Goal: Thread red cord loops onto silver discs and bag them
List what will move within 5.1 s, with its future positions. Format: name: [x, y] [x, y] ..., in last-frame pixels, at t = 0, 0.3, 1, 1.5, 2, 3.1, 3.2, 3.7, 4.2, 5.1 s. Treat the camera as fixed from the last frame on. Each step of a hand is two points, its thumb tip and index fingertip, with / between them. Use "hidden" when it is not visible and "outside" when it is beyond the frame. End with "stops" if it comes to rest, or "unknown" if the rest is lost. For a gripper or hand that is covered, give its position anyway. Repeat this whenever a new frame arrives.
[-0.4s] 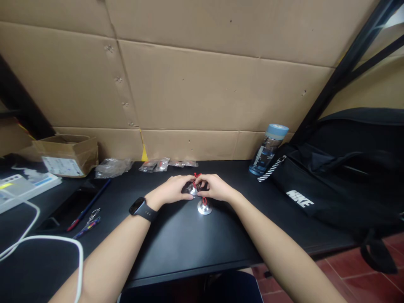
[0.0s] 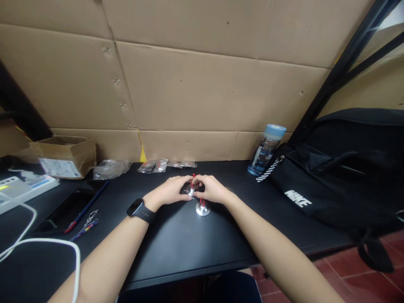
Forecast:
silver disc: [193, 191] [196, 188] [223, 183] [219, 182] stops
silver disc: hidden hidden [227, 193] [226, 193] [226, 193] [219, 193] [219, 193] [217, 191] stops
right hand: [194, 195]/[192, 186] [195, 194]/[194, 186] [222, 182]/[223, 177] [228, 198]/[228, 193] [229, 198]/[230, 192] [222, 203]/[217, 190] [222, 202]/[218, 191] [220, 200]/[214, 190] [218, 197]/[212, 187] [217, 201]/[212, 190]

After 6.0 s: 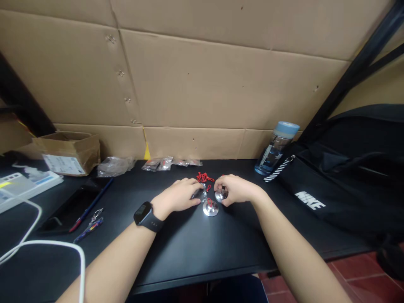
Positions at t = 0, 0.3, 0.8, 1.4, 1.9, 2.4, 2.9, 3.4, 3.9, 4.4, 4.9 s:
silver disc: [221, 194] [220, 192] [221, 192] [221, 190] [222, 191] [220, 179] [216, 175] [216, 178] [214, 179] [212, 181] [210, 181]
small clear plastic bag: [200, 195] [200, 194] [196, 191] [172, 189] stops
red cord loop: hidden hidden hidden hidden [209, 184] [213, 176] [213, 178] [209, 178] [208, 180] stops
left hand: [199, 200]/[205, 188] [199, 199]/[204, 188] [194, 193]/[199, 186] [210, 189]/[211, 187] [208, 183]/[207, 186] [210, 176]/[211, 174] [213, 178]/[212, 181] [211, 178]/[212, 179] [210, 179]/[211, 180] [208, 181]/[210, 183] [206, 183]/[208, 184]
right hand: [226, 203]/[217, 193] [222, 202]/[214, 191] [221, 198]/[217, 190] [225, 202]/[216, 189] [229, 199]/[219, 190] [224, 190]/[216, 175] [221, 185]/[214, 168] [217, 189]/[210, 171] [215, 189]/[209, 172] [214, 190]/[207, 176] [213, 191]/[206, 178]

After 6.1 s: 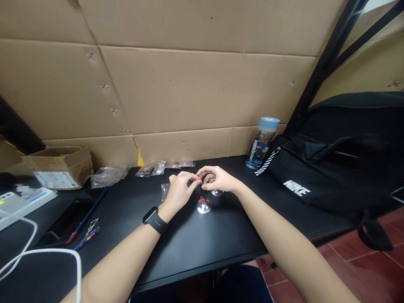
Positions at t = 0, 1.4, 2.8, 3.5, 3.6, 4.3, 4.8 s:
silver disc: [202, 181] [202, 179] [198, 174] [196, 175] [196, 175] [195, 174] [198, 169]
red cord loop: [200, 182] [200, 180] hidden hidden hidden hidden [194, 173]
left hand: [199, 180]/[200, 183] [199, 182]/[201, 181] [197, 175]/[196, 173] [197, 177]/[196, 175] [196, 177]/[196, 175] [196, 174]/[195, 173] [194, 170]/[193, 169]
right hand: [202, 189]/[197, 177] [201, 188]/[197, 177] [198, 181]/[194, 168] [198, 184]/[193, 169] [198, 183]/[193, 168] [196, 182]/[194, 168] [199, 177]/[199, 162]

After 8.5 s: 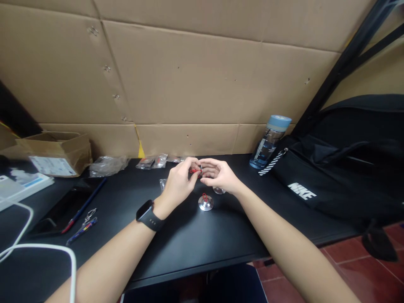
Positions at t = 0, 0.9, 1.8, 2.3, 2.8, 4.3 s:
silver disc: [199, 170] [200, 167] [195, 169] [196, 170] [199, 178] [201, 172]
red cord loop: [195, 171] [199, 169] [197, 170] [201, 173] stops
left hand: [197, 171]/[200, 165] [197, 168]/[199, 164] [201, 175]/[202, 162] [198, 177]/[203, 164] [203, 175]/[204, 176] [199, 170]/[199, 172]
right hand: [202, 182]/[198, 162] [200, 175]/[199, 160] [200, 172]/[202, 169] [204, 168]/[204, 169] [202, 173]/[204, 174] [204, 170]/[208, 168]

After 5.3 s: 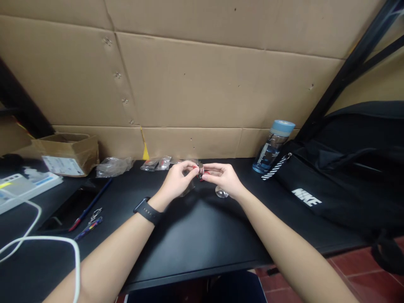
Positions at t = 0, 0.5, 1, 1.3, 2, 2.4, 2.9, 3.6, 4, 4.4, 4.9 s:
silver disc: [201, 173] [202, 172] [202, 172] [202, 172] [209, 169] [198, 179] [199, 183] [191, 190] [194, 192] [206, 188] [209, 189]
small clear plastic bag: [165, 184] [165, 184] [165, 184] [165, 184] [185, 186] [186, 189] [193, 191] [188, 189] [188, 189] [194, 189] [195, 188]
red cord loop: [203, 173] [201, 172] [201, 171] [205, 172] [211, 170] [194, 174] [203, 184] [186, 189] [191, 191] [202, 189] [204, 191]
left hand: [200, 169]/[198, 170] [201, 169]/[199, 170] [202, 169]/[200, 171] [202, 171]/[201, 172] [179, 199]/[188, 177] [184, 197]/[190, 183] [186, 193]/[198, 188] [182, 188]/[197, 180] [186, 190]/[196, 181] stops
right hand: [202, 179]/[202, 167] [204, 175]/[202, 162] [206, 173]/[201, 162] [205, 176]/[201, 163] [204, 178]/[204, 162] [199, 187]/[199, 175] [204, 194]/[199, 180] [197, 196]/[195, 187] [195, 196]/[192, 190] [207, 191]/[203, 189] [206, 195]/[206, 193]

